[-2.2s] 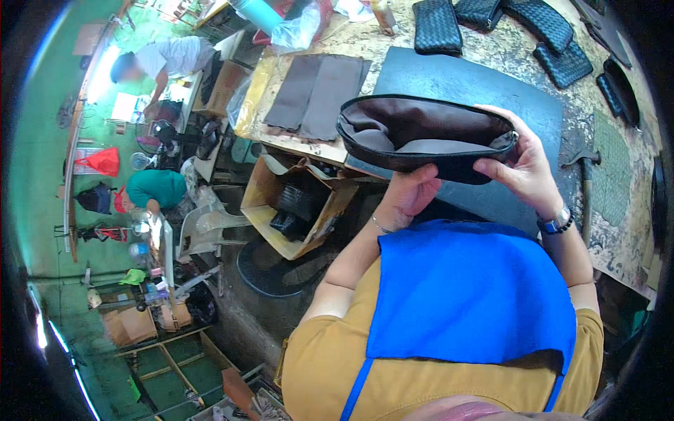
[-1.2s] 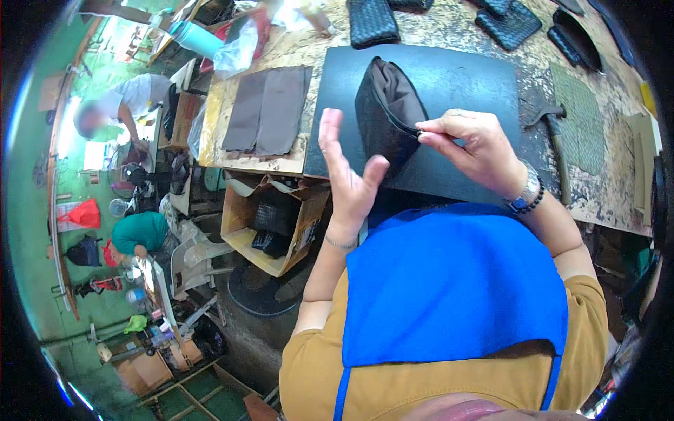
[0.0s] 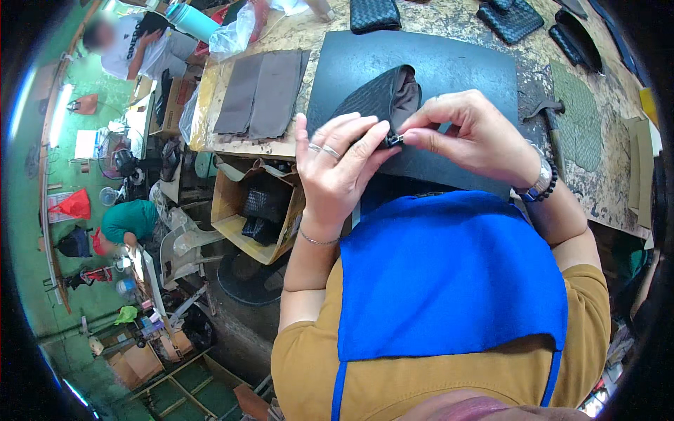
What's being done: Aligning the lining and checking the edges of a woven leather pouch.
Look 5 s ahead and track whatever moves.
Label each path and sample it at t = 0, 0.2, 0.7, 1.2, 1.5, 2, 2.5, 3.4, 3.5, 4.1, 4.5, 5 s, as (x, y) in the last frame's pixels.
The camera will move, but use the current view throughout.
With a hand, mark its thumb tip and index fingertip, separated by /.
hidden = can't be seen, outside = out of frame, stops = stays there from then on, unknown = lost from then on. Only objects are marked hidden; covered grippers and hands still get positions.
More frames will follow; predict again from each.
black woven leather zip pouch: (377, 103) (375, 105) (366, 106) (386, 108) (383, 106) (382, 104) (392, 120) (392, 119) (397, 115) (407, 118) (422, 103) (408, 102)
left hand: (387, 150)/(388, 129) (391, 153)/(390, 126) (387, 145)/(385, 127) (391, 154)/(393, 123) (393, 155)/(391, 135) (397, 155)/(397, 137) (393, 162)/(386, 148) (298, 119)/(307, 112) (308, 115)/(319, 107) (339, 113)/(338, 97) (375, 117)/(365, 96) (375, 122)/(361, 104)
right hand: (409, 145)/(409, 142) (408, 145)/(406, 140) (407, 133)/(405, 139) (409, 147)/(405, 149) (412, 146)/(411, 144) (407, 143)/(406, 151) (415, 163)/(422, 158) (473, 109)/(461, 70) (463, 115)/(447, 91) (457, 117)/(450, 96) (461, 127)/(466, 92) (462, 101)/(483, 60)

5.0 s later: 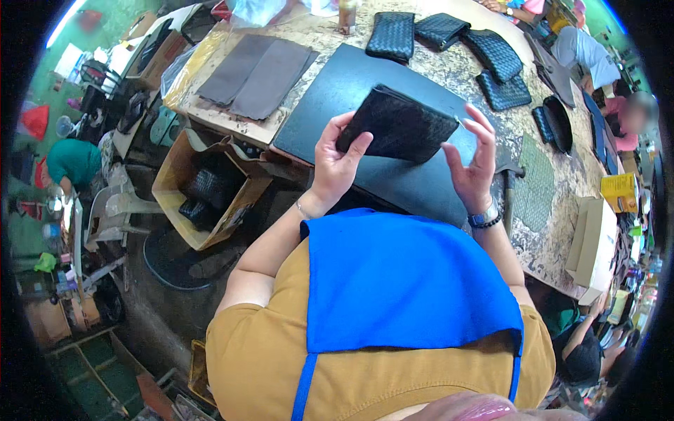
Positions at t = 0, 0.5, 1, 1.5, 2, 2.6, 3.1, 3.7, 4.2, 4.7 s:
black woven leather zip pouch: (400, 126) (405, 153) (390, 158) (123, 175) hidden hidden hidden hidden hidden hidden
black woven leather zip pouch: (391, 36) (391, 36) (391, 36) (391, 36) (391, 36) (388, 35) (392, 144) (389, 162) (386, 163) (389, 158)
left hand: (366, 134)/(358, 114) (388, 157)/(387, 134) (366, 138)/(366, 125) (118, 197)/(111, 199) (307, 230)/(311, 233) (278, 200)/(277, 193) (375, 118)/(369, 88) (367, 119)/(377, 104) (372, 118)/(374, 112) (371, 129)/(372, 121)
right hand: (445, 140)/(476, 113) (419, 134)/(424, 119) (429, 146)/(435, 130) (455, 150)/(459, 133) (442, 156)/(444, 140) (391, 38)/(398, 32) (380, 208)/(384, 190) (393, 127)/(395, 115) (390, 128)/(396, 116) (396, 130)/(396, 122)

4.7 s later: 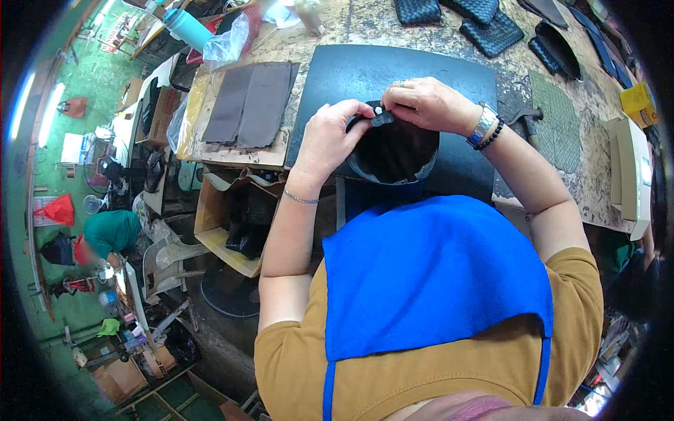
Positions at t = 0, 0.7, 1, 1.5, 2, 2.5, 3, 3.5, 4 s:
black woven leather zip pouch: (394, 145) (393, 143) (393, 141) (390, 142) (391, 141) (388, 142) (393, 144) (385, 132) (363, 100)
left hand: (370, 121)/(368, 113) (364, 115)/(364, 105) (362, 108)/(362, 97) (362, 109)/(360, 98) (359, 99)/(349, 88) (355, 96)/(348, 78) (351, 95)/(346, 76) (361, 105)/(331, 63) (358, 120)/(356, 98)
right hand: (395, 113)/(392, 105) (400, 113)/(390, 108) (395, 109)/(382, 105) (376, 103)/(373, 98) (372, 98)/(371, 90) (368, 89)/(360, 82) (369, 90)/(357, 78) (365, 117)/(340, 79) (385, 105)/(377, 96)

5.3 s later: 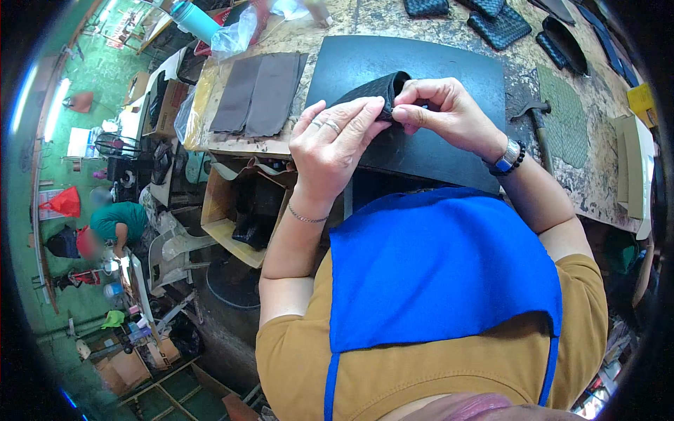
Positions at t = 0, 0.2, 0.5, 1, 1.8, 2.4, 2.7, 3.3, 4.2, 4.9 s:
black woven leather zip pouch: (374, 97) (378, 109) (389, 131) (412, 113) (412, 132) stops
brown fabric lining: (273, 94) (273, 94) (273, 94) (273, 94) (288, 87) (342, 158) (408, 116) (409, 114) (411, 75) (466, 60)
left hand: (380, 123)/(382, 104) (371, 115)/(364, 97) (349, 82)/(349, 70) (271, 95)/(250, 92) (294, 106)/(289, 104) (285, 113)/(282, 106) (300, 121)/(355, 86) (365, 113)/(373, 116) (362, 67)/(354, 64) outside
right hand: (397, 116)/(389, 115) (405, 107)/(388, 97) (412, 107)/(406, 104) (435, 101)/(433, 88) (341, 88)/(317, 72) (370, 119)/(357, 110) (408, 88)/(405, 79) (415, 95)/(431, 88) (444, 66)/(429, 57) (512, 42)/(474, 24)

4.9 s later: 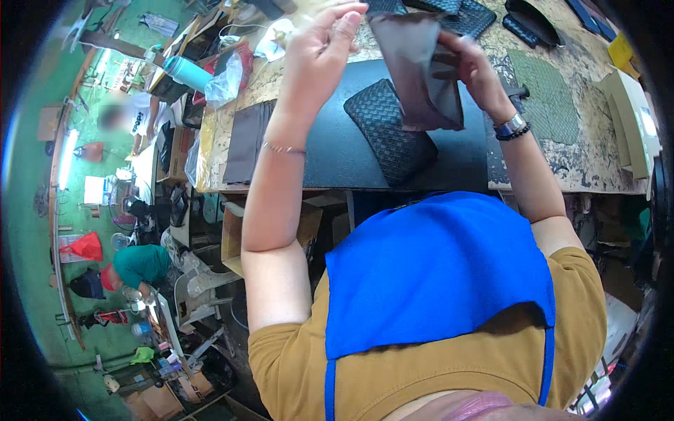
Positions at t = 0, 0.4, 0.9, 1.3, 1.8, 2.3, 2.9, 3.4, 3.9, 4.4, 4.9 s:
black woven leather zip pouch: (390, 133) (389, 141) (383, 136) (384, 141) (387, 130) (390, 139) (382, 134) (383, 142) stops
brown fabric lining: (419, 72) (446, 74) (373, 69) (353, 80) (370, 113) (386, 129) (383, 132) (385, 138) stops
left hand: (355, 15)/(365, 9) (376, 89)/(362, 95) (333, 110)/(337, 86) (336, 113)/(327, 86) (368, 114)/(350, 100) (353, 120)/(348, 101) (352, 119)/(347, 118) (351, 123)/(351, 127) (355, 128)/(351, 129) (354, 124)/(351, 129) (353, 124)/(348, 124)
right hand: (462, 38)/(425, 31) (491, 38)/(447, 46) (370, 19)/(354, 5) (366, 89)/(356, 75) (381, 140)/(389, 135) (373, 107)/(371, 86) (370, 102)/(375, 96) (368, 112)/(379, 108) (372, 116)/(385, 112) (369, 113)/(381, 109) (372, 110)/(374, 104)

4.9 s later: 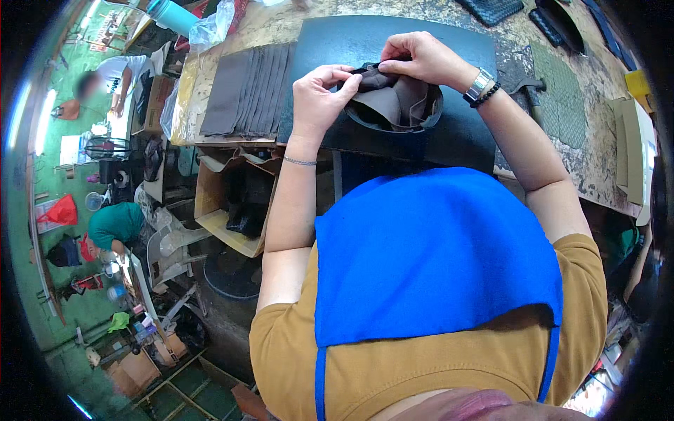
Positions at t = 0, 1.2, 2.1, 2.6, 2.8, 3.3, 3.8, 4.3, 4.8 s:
black woven leather zip pouch: (394, 103) (371, 54) (402, 116) (405, 116) (404, 117) (402, 119) (401, 120) (397, 122) (396, 117)
brown fabric lining: (392, 100) (371, 50) (401, 111) (402, 109) (401, 108) (396, 109) (394, 113) (394, 119) (395, 113)
left hand: (359, 76)/(353, 76) (314, 48)/(311, 37) (369, 82)/(359, 62) (367, 101)/(368, 84) (360, 104)/(366, 91) (374, 97)/(366, 97) (372, 99)/(365, 100) (382, 113)/(375, 110) (364, 101)/(359, 104)
right hand: (382, 65)/(385, 59) (401, 20)/(405, 5) (391, 78)/(388, 56) (406, 66)/(404, 59) (403, 72)/(402, 64) (400, 79)/(403, 75) (391, 82)/(400, 77) (408, 98)/(412, 94) (382, 81)/(389, 76)

